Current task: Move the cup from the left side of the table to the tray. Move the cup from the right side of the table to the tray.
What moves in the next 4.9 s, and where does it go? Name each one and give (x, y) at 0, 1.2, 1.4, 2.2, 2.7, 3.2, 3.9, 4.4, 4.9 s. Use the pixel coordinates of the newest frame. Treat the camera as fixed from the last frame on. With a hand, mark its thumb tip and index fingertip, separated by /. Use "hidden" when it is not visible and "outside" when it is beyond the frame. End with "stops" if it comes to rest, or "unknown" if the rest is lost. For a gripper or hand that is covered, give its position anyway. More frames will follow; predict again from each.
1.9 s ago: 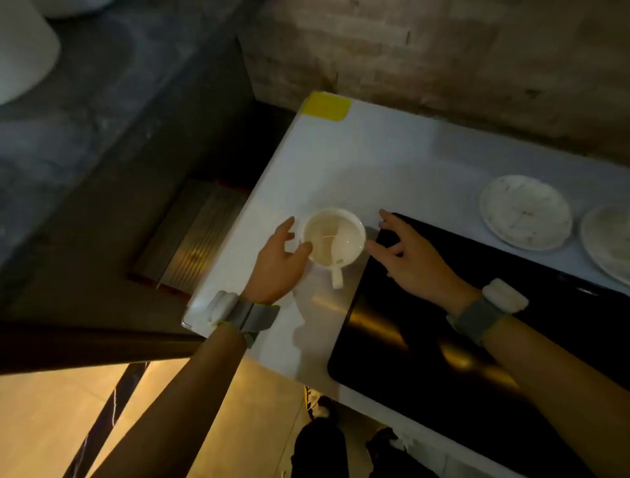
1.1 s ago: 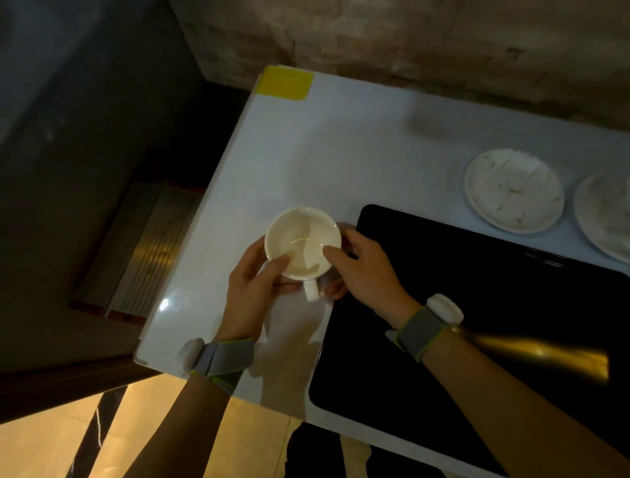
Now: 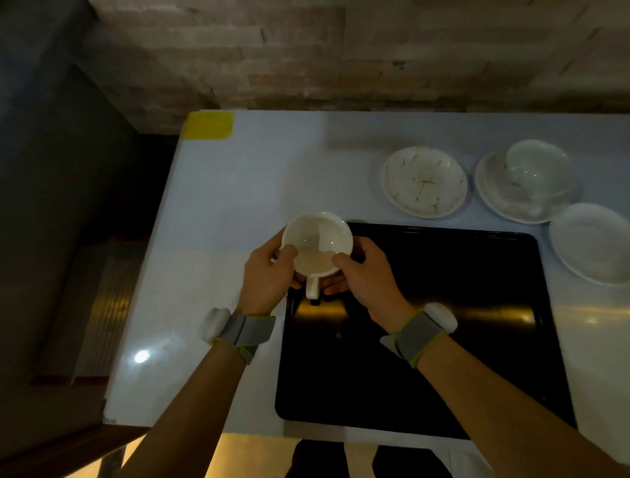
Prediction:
white cup: (537, 172) (537, 172) (537, 172) (537, 172) (540, 169) (537, 169) (476, 190) (416, 222) (400, 238)
left hand: (289, 247)/(296, 225) (309, 218)/(308, 240) (367, 216)/(356, 245) (515, 172)/(490, 169) (524, 164)/(509, 166) (516, 167)/(503, 163) (456, 191)/(447, 186) (392, 226)/(390, 218) (379, 252)/(358, 222)
right hand: (334, 254)/(339, 238) (414, 241)/(402, 260) (470, 237)/(459, 261) (565, 192)/(543, 204) (544, 192)/(516, 210) (538, 197)/(515, 214) (478, 226)/(456, 245) (420, 256)/(405, 278) (403, 273)/(387, 293)

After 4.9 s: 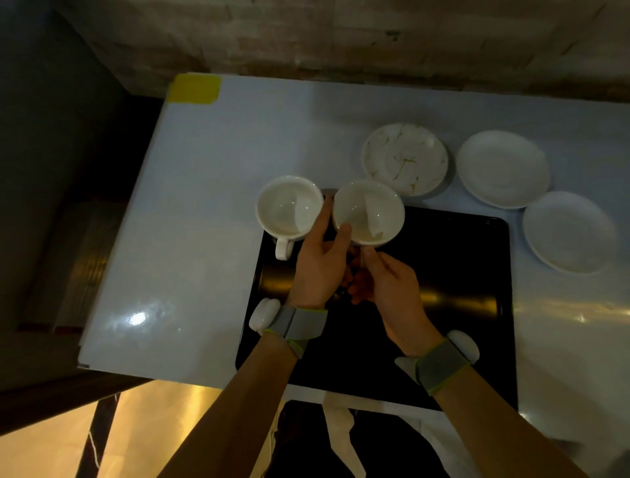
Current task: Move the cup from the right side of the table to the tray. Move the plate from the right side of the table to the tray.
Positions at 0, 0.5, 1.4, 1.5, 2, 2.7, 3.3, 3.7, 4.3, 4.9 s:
plain white saucer: (569, 233) (569, 233) (569, 233) (569, 233) (569, 233) (569, 233) (564, 235) (566, 244) (462, 240) (440, 257)
left hand: (346, 225)/(328, 194) (334, 236)/(320, 204) (335, 233)/(324, 200) (335, 232)/(323, 200) (387, 212)/(398, 216) (558, 237)/(543, 241) (542, 240)/(526, 225) (534, 248)/(542, 236) (428, 258)/(428, 243) (409, 271)/(407, 258)
right hand: (366, 247)/(349, 265) (356, 254)/(339, 273) (355, 247)/(340, 269) (355, 246)/(341, 268) (428, 239)/(411, 254) (612, 249)/(624, 249) (601, 259)/(609, 249) (610, 269)/(616, 259) (505, 258)/(514, 243) (480, 275)/(488, 259)

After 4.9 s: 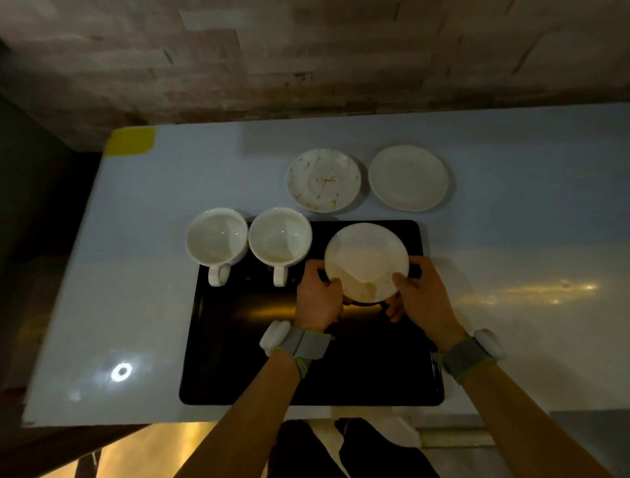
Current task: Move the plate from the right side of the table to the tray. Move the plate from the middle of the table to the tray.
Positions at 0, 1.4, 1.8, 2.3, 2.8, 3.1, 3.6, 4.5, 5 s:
plain white saucer: (408, 177) (408, 177) (408, 178) (407, 178) (401, 200) (384, 225) (368, 254) (366, 257) (368, 262)
left hand: (334, 279)/(331, 267) (382, 187)/(374, 190) (381, 185)/(372, 174) (378, 183)/(371, 173) (367, 209)/(361, 189) (348, 233)/(340, 208) (334, 264)/(332, 236) (333, 267)/(320, 241) (318, 215)/(318, 220)
right hand: (395, 273)/(400, 258) (446, 189)/(457, 181) (439, 190)/(442, 184) (440, 193)/(441, 188) (434, 217)/(441, 212) (420, 240)/(424, 234) (402, 268)/(408, 251) (398, 272)/(410, 253) (404, 212)/(406, 210)

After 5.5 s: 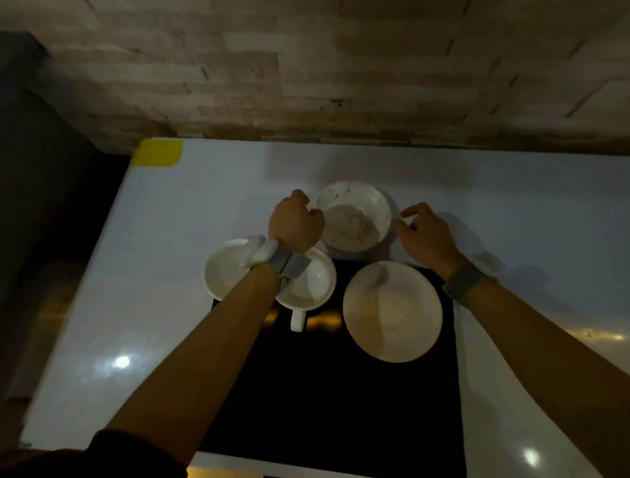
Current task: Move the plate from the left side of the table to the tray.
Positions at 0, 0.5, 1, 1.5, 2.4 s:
gold-veined white saucer: (352, 216) (351, 216) (353, 215) (385, 236) (395, 314)
left hand: (312, 209)/(305, 201) (308, 220)/(307, 215) (309, 223)/(309, 216) (344, 233)/(335, 229) (347, 318)/(350, 327)
right hand: (395, 218)/(402, 215) (380, 221)/(386, 215) (385, 220)/(388, 216) (424, 249)/(427, 241) (433, 323)/(446, 297)

